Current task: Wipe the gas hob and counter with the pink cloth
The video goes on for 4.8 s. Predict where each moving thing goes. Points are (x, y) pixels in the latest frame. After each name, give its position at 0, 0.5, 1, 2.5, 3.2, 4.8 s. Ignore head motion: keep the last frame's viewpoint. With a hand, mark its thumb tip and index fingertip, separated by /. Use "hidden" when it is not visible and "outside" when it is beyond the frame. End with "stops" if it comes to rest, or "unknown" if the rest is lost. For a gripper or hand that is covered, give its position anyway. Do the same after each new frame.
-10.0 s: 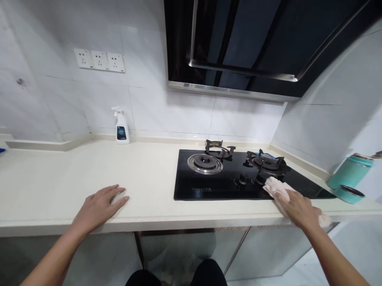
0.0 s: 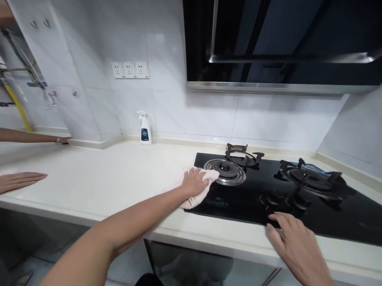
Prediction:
pink cloth: (198, 188) (233, 201) (253, 176) (220, 220) (288, 233) (283, 181)
left hand: (209, 180)/(207, 174) (254, 195)/(252, 185) (270, 173)/(268, 170) (208, 203)/(210, 188) (185, 206)/(188, 203) (187, 206)/(188, 203)
right hand: (272, 226)/(269, 219) (270, 224)/(268, 217) (269, 222)/(268, 215) (248, 214)/(249, 202) (280, 222)/(280, 216) (280, 181)/(281, 184)

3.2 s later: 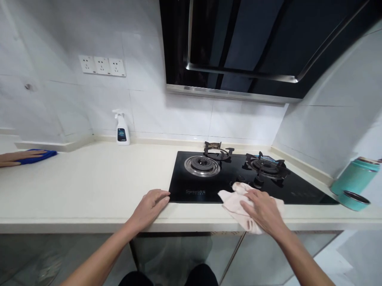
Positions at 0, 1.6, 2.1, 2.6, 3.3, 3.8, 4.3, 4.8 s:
pink cloth: (249, 207) (248, 171) (254, 172) (244, 172) (247, 176) (233, 168) (212, 184) (278, 197)
right hand: (244, 200)/(244, 196) (246, 171)/(246, 173) (255, 174)/(249, 172) (242, 176)/(243, 179) (256, 186)/(253, 184) (229, 169)/(228, 168) (205, 192)/(206, 189) (279, 202)/(278, 191)

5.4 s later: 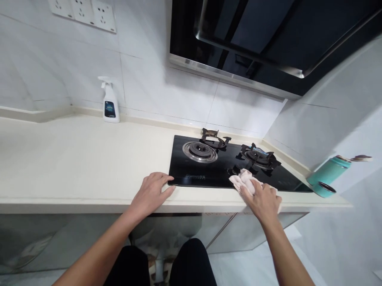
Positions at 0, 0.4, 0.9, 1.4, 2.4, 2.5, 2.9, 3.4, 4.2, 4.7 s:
pink cloth: (251, 187) (198, 179) (225, 199) (265, 201) (221, 173) (219, 176) (184, 174) (164, 186) (168, 181) (156, 210)
left hand: (173, 187)/(173, 181) (173, 180)/(172, 174) (171, 180)/(171, 178) (175, 182)/(174, 180) (174, 184)/(175, 182) (174, 184)/(176, 181) (170, 175)/(168, 167) (148, 167)/(148, 160) (185, 173)/(179, 164) (175, 209)/(172, 186)
right hand: (244, 188)/(252, 182) (190, 182)/(195, 176) (221, 200)/(225, 192) (262, 197)/(275, 196) (217, 162)/(215, 161) (214, 162)/(213, 164) (178, 167)/(176, 164) (161, 168)/(159, 168) (197, 174)/(195, 173) (198, 177)/(196, 174)

